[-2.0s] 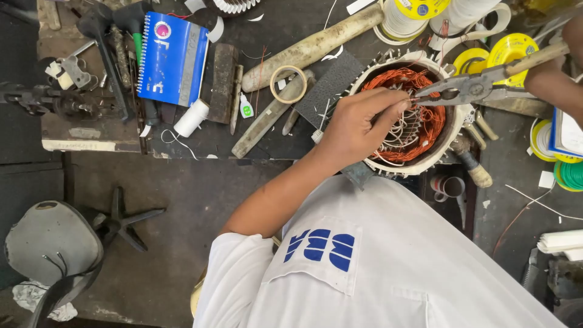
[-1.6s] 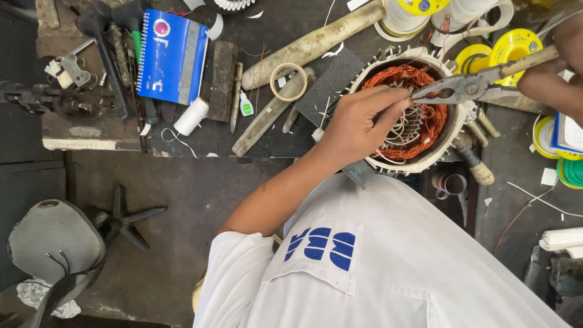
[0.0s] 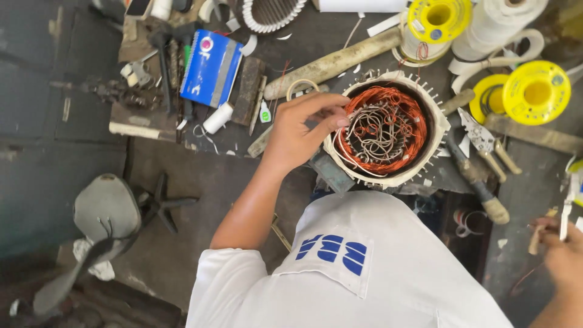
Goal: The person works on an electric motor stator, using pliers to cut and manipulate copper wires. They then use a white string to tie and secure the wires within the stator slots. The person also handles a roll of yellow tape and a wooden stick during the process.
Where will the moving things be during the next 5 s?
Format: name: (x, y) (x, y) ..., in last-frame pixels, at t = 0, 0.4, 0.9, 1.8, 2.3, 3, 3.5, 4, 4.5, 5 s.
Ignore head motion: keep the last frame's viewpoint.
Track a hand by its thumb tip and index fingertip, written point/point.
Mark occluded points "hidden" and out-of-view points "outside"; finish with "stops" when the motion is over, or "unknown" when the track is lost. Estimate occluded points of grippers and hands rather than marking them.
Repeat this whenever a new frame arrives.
metal pliers with beige handle: (569, 202) (528, 99) (414, 86) (411, 123) (472, 133) (554, 203) (545, 201) (530, 203) stops
left hand: (346, 118)/(350, 102) (353, 120)/(362, 113) (355, 120)/(366, 118) (348, 125)/(350, 128) (347, 121)/(359, 111) (336, 101)/(342, 93) (330, 130)/(335, 114) (285, 157)/(295, 151) (339, 139)/(348, 112) (325, 142)/(333, 132)
right hand: (541, 231)/(538, 220) (527, 62)/(511, 41) (448, 52)/(446, 53) (461, 131)/(455, 125) (494, 167)/(481, 131) (531, 227)/(538, 219) (519, 220)/(544, 212) (414, 242)/(416, 237) (387, 277)/(388, 272) (418, 247)/(417, 239)

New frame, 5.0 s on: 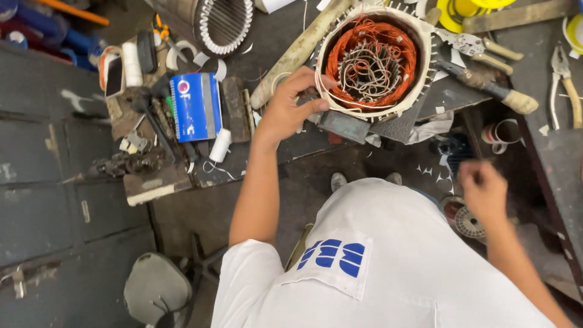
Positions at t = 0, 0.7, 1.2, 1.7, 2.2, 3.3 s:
left hand: (329, 98)/(333, 87) (325, 81)/(322, 67) (313, 81)/(309, 81) (342, 82)/(324, 76) (330, 78)/(323, 67) (318, 68)/(312, 67)
right hand: (465, 177)/(460, 171) (340, 106)/(338, 101) (339, 97)/(333, 95) (358, 50)/(353, 35) (336, 40)/(327, 44) (329, 40)/(332, 38)

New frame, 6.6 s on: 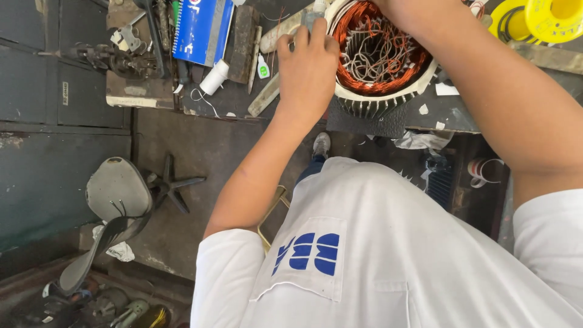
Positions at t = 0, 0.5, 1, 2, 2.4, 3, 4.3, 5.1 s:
motor stator with copper windings in white housing: (381, 53) (375, 50) (379, 48) (360, 38) (354, 37) (373, 21) (383, 44) (385, 44)
left hand: (317, 55)/(324, 47) (324, 70)/(324, 52) (325, 73)/(321, 46) (269, 23)/(286, 12) outside outside (294, 21)/(309, 12) (271, 31)/(293, 18)

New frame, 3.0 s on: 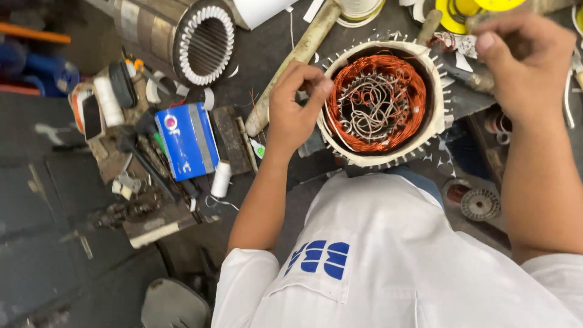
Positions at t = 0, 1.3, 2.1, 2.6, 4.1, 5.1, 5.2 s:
left hand: (328, 84)/(327, 85) (300, 130)/(300, 107) (292, 159)/(296, 128) (302, 158)/(299, 133) (310, 155)/(312, 148) (355, 178)/(298, 130) (342, 183)/(293, 140)
right hand: (478, 30)/(478, 31) (469, 105)/(451, 73) (455, 88)/(459, 84) (466, 80)/(467, 60) (369, 163)/(362, 155) (477, 88)/(485, 81) (487, 93)/(493, 75)

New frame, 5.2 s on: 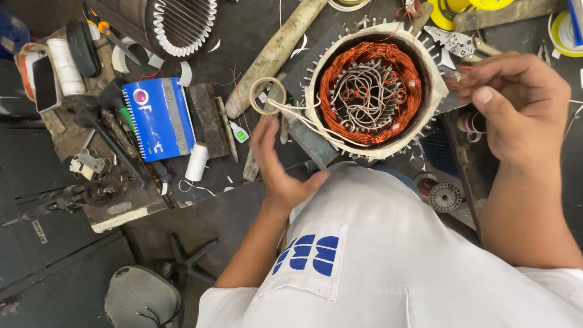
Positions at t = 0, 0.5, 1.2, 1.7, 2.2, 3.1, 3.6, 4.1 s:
left hand: (326, 174)/(277, 126) (375, 112)/(387, 86) (353, 175)/(356, 164) (324, 189)/(323, 185) (363, 229)/(323, 209) (279, 185)/(274, 183) (324, 132)/(342, 128) (310, 129)/(324, 124)
right hand: (475, 91)/(482, 74) (485, 96)/(497, 89) (441, 117)/(441, 113) (419, 138)/(420, 134) (433, 132)/(429, 131) (458, 82)/(456, 79) (471, 98)/(488, 71) (462, 62)/(448, 49)

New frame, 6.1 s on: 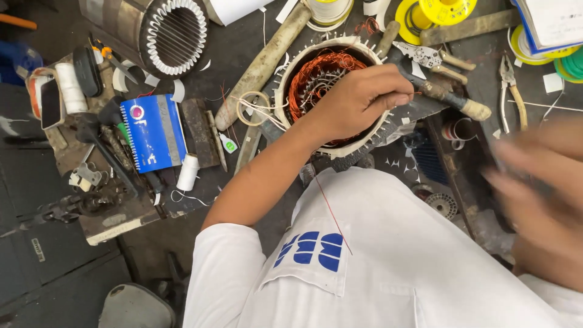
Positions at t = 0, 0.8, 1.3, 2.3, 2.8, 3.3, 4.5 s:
left hand: (405, 97)/(410, 100) (398, 84)/(401, 85) (400, 84)/(398, 68) (402, 93)/(404, 86) (398, 107)/(401, 109) (313, 207)/(310, 203) (360, 126)/(345, 96)
right hand: (508, 181)/(504, 145) (475, 55)/(472, 56) (411, 78)/(408, 73) (438, 88)/(434, 106) unknown

